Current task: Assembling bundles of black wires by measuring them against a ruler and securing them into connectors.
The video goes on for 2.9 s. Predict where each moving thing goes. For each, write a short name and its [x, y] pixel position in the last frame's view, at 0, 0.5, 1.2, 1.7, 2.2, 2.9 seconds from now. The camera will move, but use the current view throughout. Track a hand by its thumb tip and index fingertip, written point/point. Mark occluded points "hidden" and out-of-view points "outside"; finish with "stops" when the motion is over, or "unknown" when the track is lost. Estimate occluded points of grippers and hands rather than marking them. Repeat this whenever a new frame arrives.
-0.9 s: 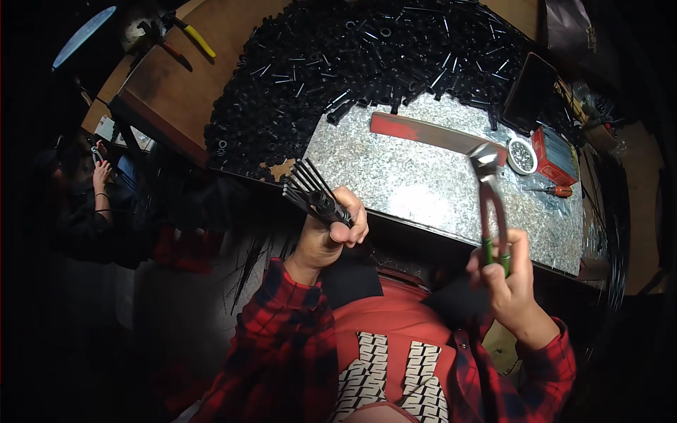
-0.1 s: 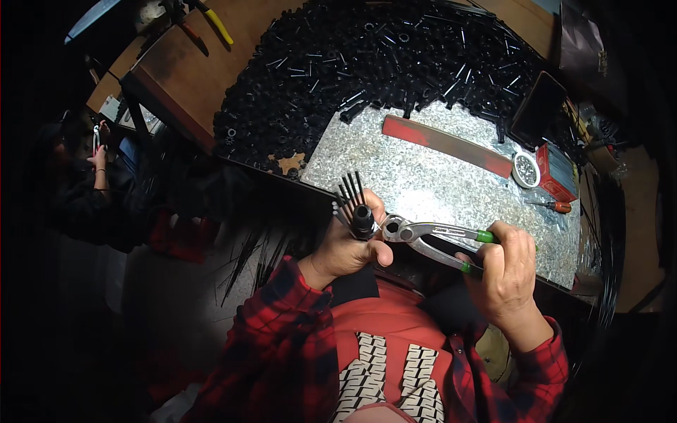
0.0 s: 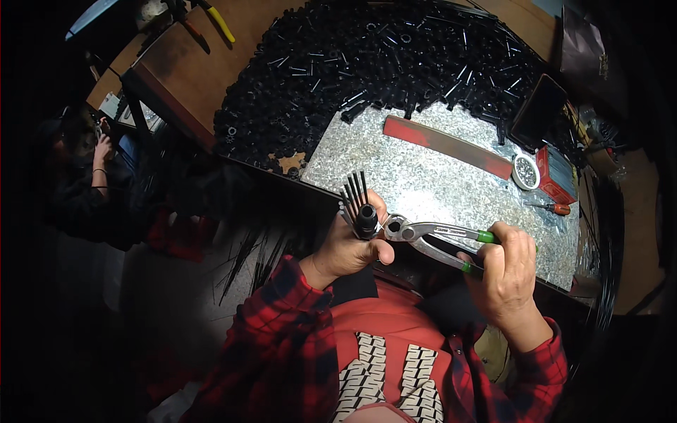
black wire bundle with connector: [363, 213] [367, 211] [371, 215] [378, 214] [382, 210] [393, 257]
green-handled metal pincers: [442, 241] [444, 237] [447, 249] [460, 240] [459, 242] [443, 304]
left hand: [388, 263]/[379, 221] [392, 255]/[379, 222] [394, 263]/[380, 228] [408, 265]/[386, 230] [413, 254]/[388, 229] [401, 300]/[419, 259]
right hand: [471, 256]/[487, 252] [473, 252]/[487, 244] [480, 256]/[494, 265] [487, 241]/[502, 234] [491, 247]/[499, 250] [462, 348]/[446, 335]

